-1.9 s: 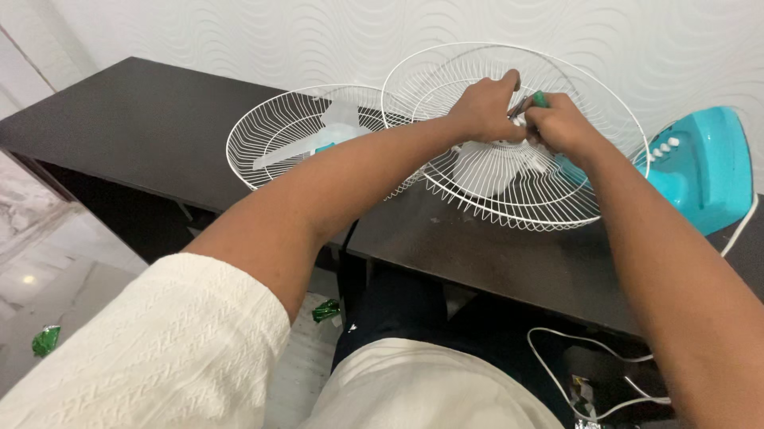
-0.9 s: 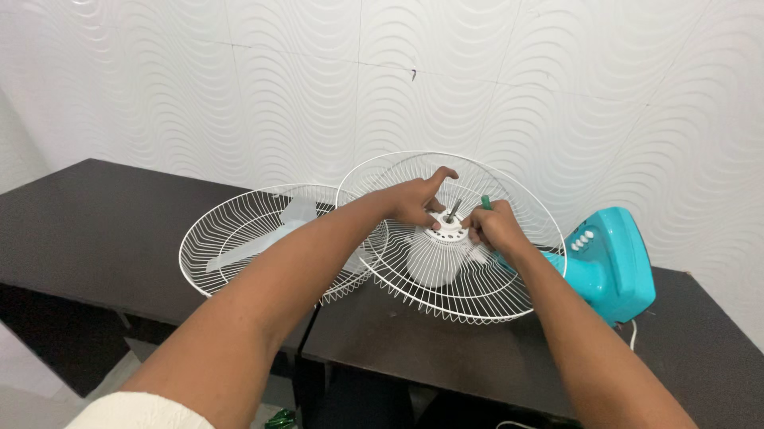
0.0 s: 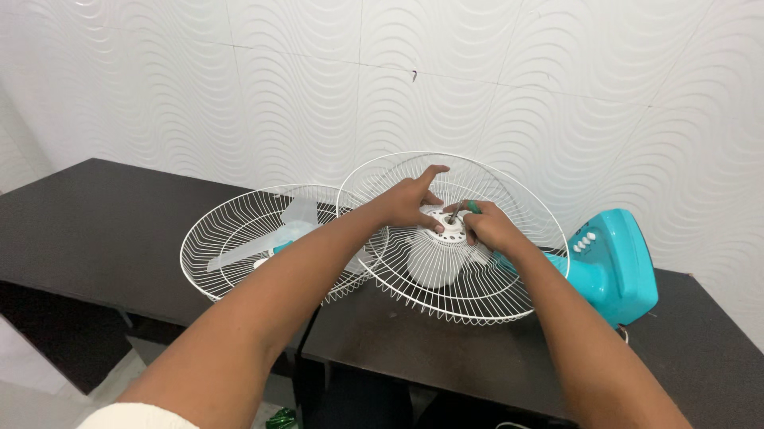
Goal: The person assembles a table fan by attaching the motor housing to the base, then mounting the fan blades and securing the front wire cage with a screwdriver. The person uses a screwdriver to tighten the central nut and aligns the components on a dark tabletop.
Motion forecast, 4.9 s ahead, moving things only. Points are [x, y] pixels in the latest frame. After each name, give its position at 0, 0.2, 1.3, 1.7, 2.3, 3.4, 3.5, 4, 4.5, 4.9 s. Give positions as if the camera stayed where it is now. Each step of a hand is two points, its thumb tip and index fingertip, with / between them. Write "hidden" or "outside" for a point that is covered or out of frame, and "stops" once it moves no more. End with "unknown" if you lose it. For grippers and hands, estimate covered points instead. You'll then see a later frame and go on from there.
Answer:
translucent three-blade fan propeller: [294, 232] [294, 232] [294, 232] [297, 247] [295, 244] [412, 156] [446, 176] [469, 193] [477, 196] [472, 200]
green-handled screwdriver: [473, 207] [471, 208] [482, 205] [412, 241] [408, 253] [527, 204] [521, 219] [538, 231] [542, 235] [529, 249]
left hand: [439, 237]/[447, 173] [441, 237]/[449, 181] [351, 190]/[352, 163] [298, 245]/[298, 225] [290, 257]/[281, 220] [401, 171]/[405, 130] [435, 192]/[438, 154] [457, 204]/[464, 186] [460, 204]/[473, 186] [454, 210]/[472, 189]
right hand: [466, 224]/[448, 215] [467, 223]/[449, 217] [469, 217]/[484, 205] [396, 246]/[409, 240] [394, 259]/[408, 251] [487, 220]/[511, 174] [488, 235]/[505, 195] [531, 233]/[535, 221] [533, 237]/[540, 227] [523, 254]/[529, 242]

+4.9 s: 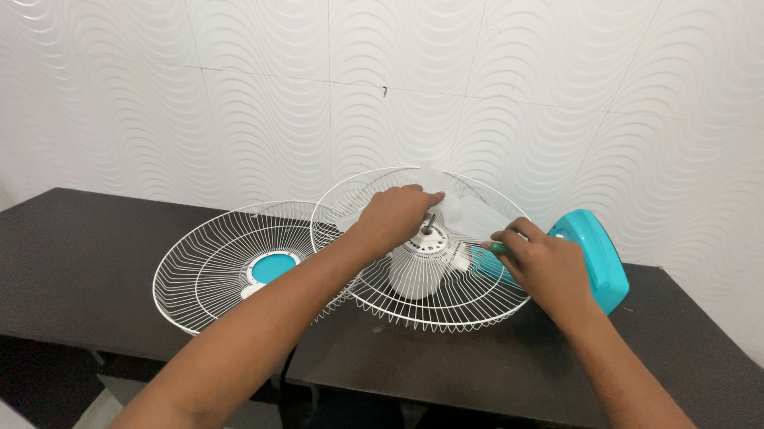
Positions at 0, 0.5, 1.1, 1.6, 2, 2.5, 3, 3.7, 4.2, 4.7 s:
translucent three-blade fan propeller: [437, 206] [434, 212] [434, 222] [433, 223] [433, 223] [433, 223] [433, 223] [433, 223] [433, 223] [427, 219]
green-handled screwdriver: [498, 248] [496, 253] [554, 235] hidden hidden hidden hidden hidden hidden hidden
left hand: [425, 216]/[441, 194] [416, 218]/[439, 195] [419, 246]/[431, 200] [437, 377]/[448, 303] [425, 370]/[444, 329] [399, 330]/[402, 313] [385, 323]/[387, 309] [349, 338]/[351, 337] [400, 329]/[395, 317] [423, 255]/[433, 193]
right hand: [493, 253]/[498, 241] [483, 257]/[493, 249] [531, 233]/[536, 231] [527, 289]/[529, 258] [519, 287]/[528, 255] [514, 294]/[528, 265] [512, 304]/[520, 261] [501, 319]/[514, 273] [510, 290]/[519, 255] [501, 284]/[518, 262]

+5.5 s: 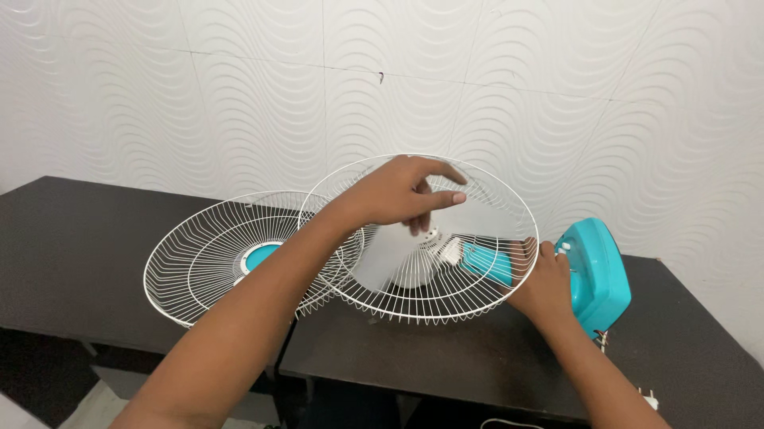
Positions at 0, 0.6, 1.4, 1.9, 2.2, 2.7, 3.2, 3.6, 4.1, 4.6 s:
teal table fan with white motor and rear wire cage: [452, 251] [451, 251] [452, 249] [455, 246] [455, 249] [457, 246] [462, 254] [467, 248] [470, 224] [482, 214]
translucent three-blade fan propeller: [427, 213] [425, 210] [415, 183] [270, 196] [205, 224] [246, 254] [246, 267] stops
left hand: [456, 207]/[445, 182] [433, 238]/[449, 172] [432, 155]/[422, 149] [260, 170]/[248, 164] [184, 205]/[180, 208] [229, 223]/[188, 230] [393, 289]/[392, 265] [424, 218]/[424, 160] [440, 163]/[453, 104] [463, 127]/[468, 83]
right hand: [493, 277]/[514, 248] [490, 281]/[513, 247] [493, 275]/[511, 250] [496, 278]/[520, 251] [496, 275]/[523, 262] [493, 272]/[523, 256] [499, 272]/[512, 248] [513, 281]/[523, 245] [538, 257]/[555, 222] [539, 249]/[537, 246]

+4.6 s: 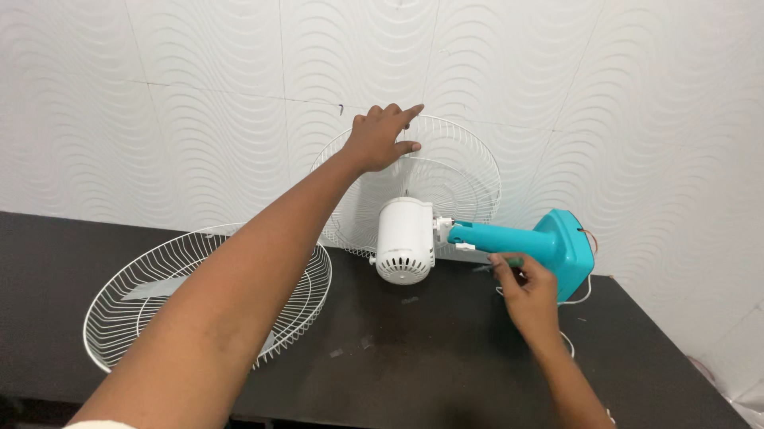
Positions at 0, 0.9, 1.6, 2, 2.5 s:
teal table fan with white motor and rear wire cage: [442, 229] [440, 223] [458, 238] [464, 224] [467, 215]
green-handled screwdriver: [506, 262] [474, 255] [494, 265] [496, 265] [499, 253]
left hand: [418, 149]/[420, 109] [428, 176]/[422, 129] [425, 290]/[450, 271] [413, 280]/[457, 229] [423, 256]/[463, 206]
right hand: [493, 259]/[492, 256] [466, 246]/[473, 247] [483, 259]/[488, 253] [489, 258]/[495, 254] [490, 246]/[497, 241]

